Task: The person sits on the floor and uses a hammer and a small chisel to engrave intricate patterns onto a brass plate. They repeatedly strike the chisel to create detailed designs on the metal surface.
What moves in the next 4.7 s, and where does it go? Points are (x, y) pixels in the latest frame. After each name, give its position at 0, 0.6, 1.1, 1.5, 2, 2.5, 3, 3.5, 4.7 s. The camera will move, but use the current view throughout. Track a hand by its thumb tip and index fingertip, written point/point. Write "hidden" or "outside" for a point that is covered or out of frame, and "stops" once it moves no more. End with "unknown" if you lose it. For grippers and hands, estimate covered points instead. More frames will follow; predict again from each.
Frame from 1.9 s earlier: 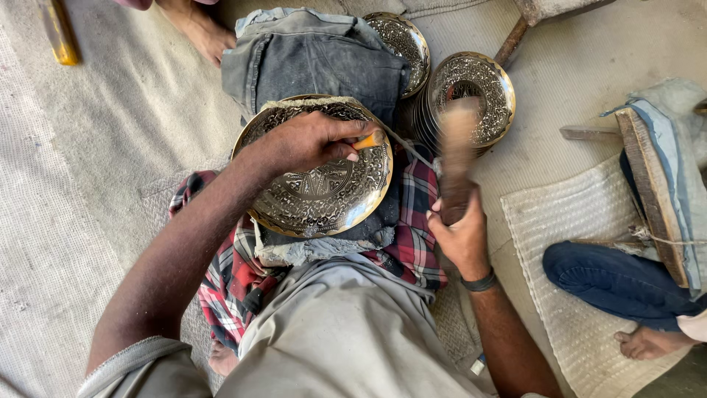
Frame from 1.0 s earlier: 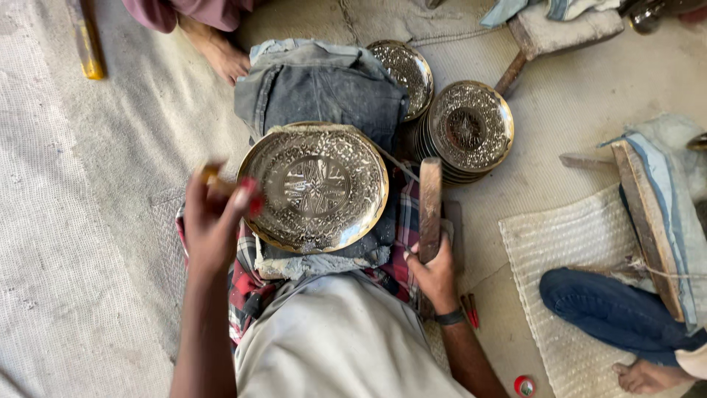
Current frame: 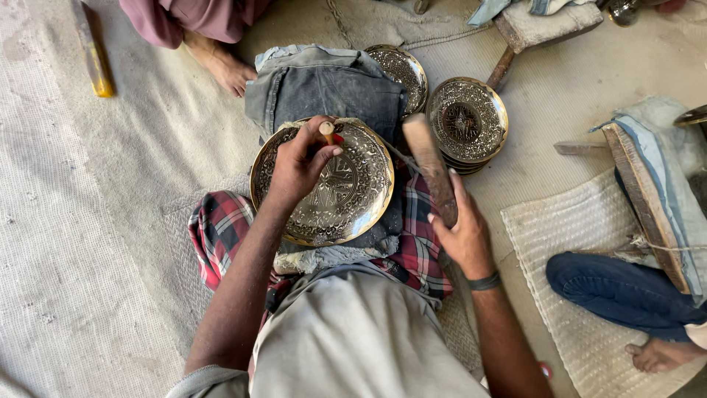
small chisel with orange handle: (328, 134) (335, 140) (335, 133) (338, 139) (339, 140) (345, 147) (344, 151) (304, 154) (303, 162)
wooden mallet stick: (433, 175) (442, 156) (438, 157) (443, 167) (431, 135) (440, 173) (448, 153) (403, 173) (434, 151)
left hand: (339, 151)/(329, 120) (340, 153)/(334, 123) (343, 153)/(338, 129) (344, 158)/(341, 123) (345, 159)/(341, 129) (348, 165)/(345, 135) (348, 169)/(349, 142) (322, 159)/(299, 142) (321, 158)/(313, 151)
right hand: (431, 216)/(459, 170) (435, 171)/(431, 112) (447, 184)/(432, 128) (450, 186)/(429, 133) (431, 179)/(453, 118) (445, 195)/(439, 143) (437, 195)/(469, 146) (418, 210)/(422, 154) (430, 137)/(371, 124)

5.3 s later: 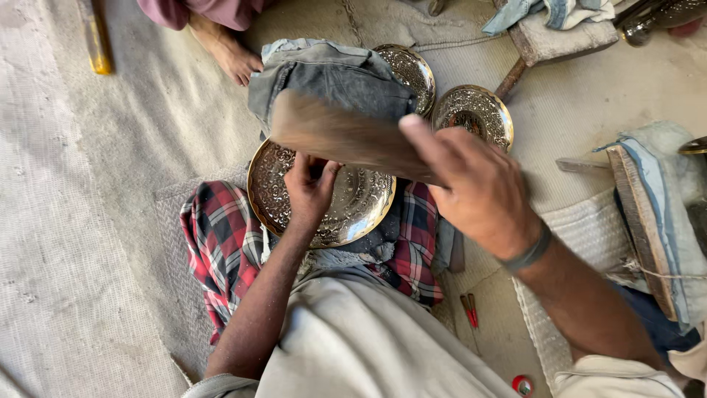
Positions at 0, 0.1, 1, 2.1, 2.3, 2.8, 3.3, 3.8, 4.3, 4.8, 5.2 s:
small chisel with orange handle: (316, 161) (322, 150) (381, 153) (376, 156) (376, 157) (378, 151) (359, 141) (360, 143) (357, 147) (358, 143) (289, 87)
wooden mallet stick: (403, 150) (453, 165) (442, 178) (466, 181) (462, 182) (506, 178) (421, 166) (443, 150) (458, 183) (449, 150) (434, 176)
left hand: (337, 160)/(325, 149) (337, 159)/(320, 141) (375, 170)/(392, 144) (370, 171)/(389, 147) (370, 169)/(389, 147) (372, 168)/(388, 144) (361, 161)/(363, 132) (361, 161)/(362, 131) (360, 162)/(363, 130) (360, 161)/(360, 128) (308, 106)/(285, 76)
right hand: (418, 165)/(409, 114) (456, 159)/(420, 126) (439, 215)/(461, 190) (441, 222)/(460, 194) (439, 223)/(459, 195) (449, 209)/(474, 187) (434, 205)/(450, 164) (461, 188)/(470, 141) (457, 199)/(464, 150) (453, 192)/(473, 151) (399, 197)/(426, 165)

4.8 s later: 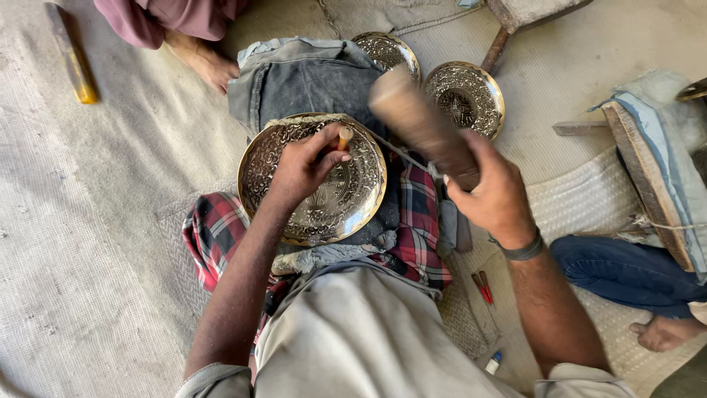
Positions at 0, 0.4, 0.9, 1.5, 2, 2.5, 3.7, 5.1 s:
small chisel with orange handle: (344, 139) (264, 92) (211, 166) (260, 107) (312, 125) (306, 129) (336, 126) (338, 136)
wooden mallet stick: (435, 135) (425, 163) (387, 91) (404, 89) (406, 97) (433, 116) (485, 69) (453, 133)
large engraved brass plate: (313, 179) (313, 179) (324, 171) (321, 170) (328, 172) stops
left hand: (348, 157)/(343, 124) (287, 109)/(259, 82) (218, 164)/(192, 154) (264, 123)/(250, 94) (315, 145)/(311, 123) (326, 146)/(302, 120) (348, 144)/(328, 111) (347, 145)/(333, 114)
right hand: (445, 177)/(459, 133) (392, 188)/(416, 152) (385, 141)/(397, 97) (385, 132)/(394, 98) (402, 139)/(415, 108) (405, 145)/(424, 121) (447, 125)/(455, 93) (470, 128)/(450, 112)

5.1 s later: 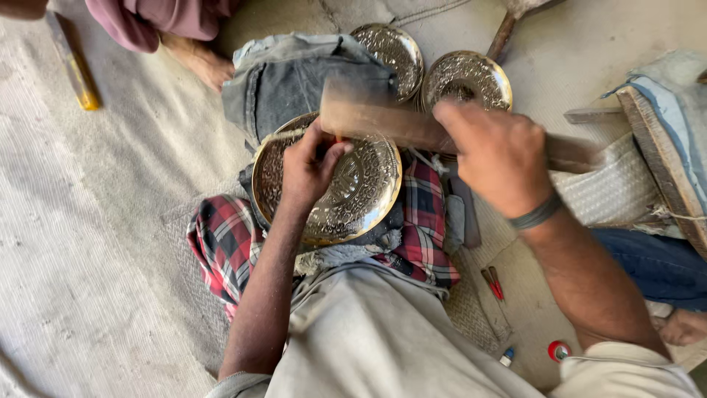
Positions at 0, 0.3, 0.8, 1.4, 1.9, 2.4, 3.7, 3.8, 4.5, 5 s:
small chisel with orange handle: (337, 137) (341, 139) (343, 138) (343, 132) (343, 135) (340, 138) (345, 141) stops
wooden mallet stick: (455, 133) (458, 138) (459, 143) (428, 119) (437, 141) (425, 137) (432, 139) (445, 167) (447, 135) (438, 170)
left hand: (346, 145)/(331, 114) (349, 146)/(335, 115) (350, 150)/(338, 117) (349, 152)/(340, 114) (348, 155)/(341, 115) (347, 155)/(338, 121) (350, 160)/(346, 122) (350, 161)/(347, 122) (349, 161)/(351, 125) (350, 163)/(356, 126)
right hand: (473, 127)/(452, 111) (474, 132)/(449, 101) (463, 157)/(451, 113) (450, 160)/(458, 108) (446, 162)/(449, 113) (446, 176)/(452, 125) (440, 182)/(453, 129) (454, 187)/(449, 137) (436, 184)/(448, 148) (441, 193)/(448, 149)

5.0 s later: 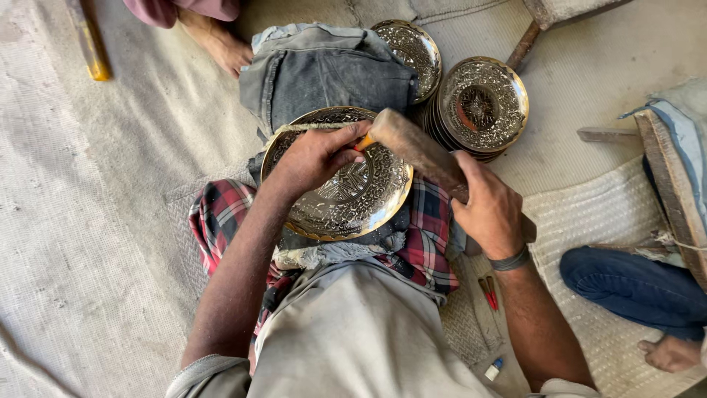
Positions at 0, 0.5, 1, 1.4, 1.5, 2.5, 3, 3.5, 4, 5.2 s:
small chisel with orange handle: (363, 142) (363, 144) (363, 145) (353, 137) (368, 137) (385, 130) (351, 120) stops
wooden mallet stick: (451, 174) (460, 152) (427, 174) (447, 191) (446, 192) (442, 162) (442, 110) (460, 144) (445, 152) (471, 100)
left hand: (363, 161)/(372, 123) (363, 163)/(372, 126) (356, 162)/(366, 128) (357, 159)/(352, 124) (369, 154)/(369, 120) (376, 143)/(389, 115) (360, 140)/(350, 108) (359, 142)/(347, 111) (361, 146)/(355, 108) (356, 148)/(350, 112)
right hand: (452, 197)/(463, 153) (441, 196)/(460, 161) (442, 213)/(455, 172) (416, 217)/(440, 198) (417, 215)/(439, 198) (447, 191)/(464, 154) (451, 156)/(471, 107) (470, 162)/(467, 119) (456, 186)/(468, 137) (459, 148)/(470, 105)

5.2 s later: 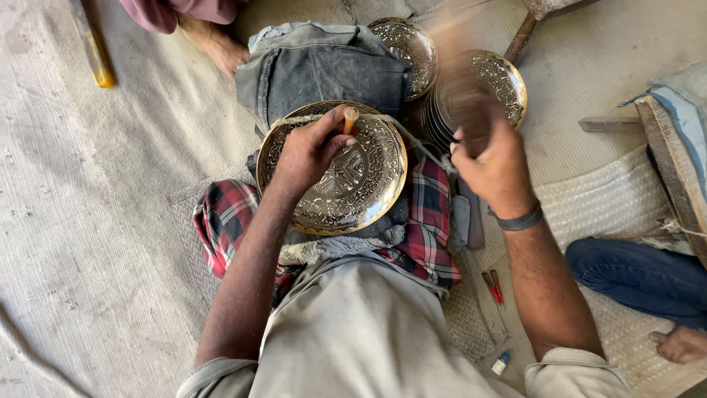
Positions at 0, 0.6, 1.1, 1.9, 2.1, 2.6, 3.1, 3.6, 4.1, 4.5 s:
small chisel with orange handle: (349, 122) (345, 124) (347, 124) (345, 129) (348, 131) (264, 118) (350, 116) (380, 117) stops
wooden mallet stick: (466, 94) (475, 96) (482, 96) (418, 139) (443, 155) (442, 137) (419, 64) (488, 147) (478, 148) (470, 150)
left hand: (353, 144)/(347, 109) (352, 146)/(347, 109) (351, 148)/(345, 111) (350, 151)/(345, 112) (350, 152)/(348, 117) (286, 139)/(268, 111) (353, 136)/(349, 105) (372, 130)/(385, 102) (373, 131)/(391, 107) (369, 131)/(389, 107)
right hand: (455, 142)/(465, 99) (443, 152)/(460, 124) (442, 151)/(459, 129) (440, 174)/(444, 126) (451, 174)/(452, 131) (420, 180)/(439, 149) (412, 122)/(430, 81) (452, 179)/(482, 152) (438, 184)/(470, 149) (434, 182)/(457, 154)

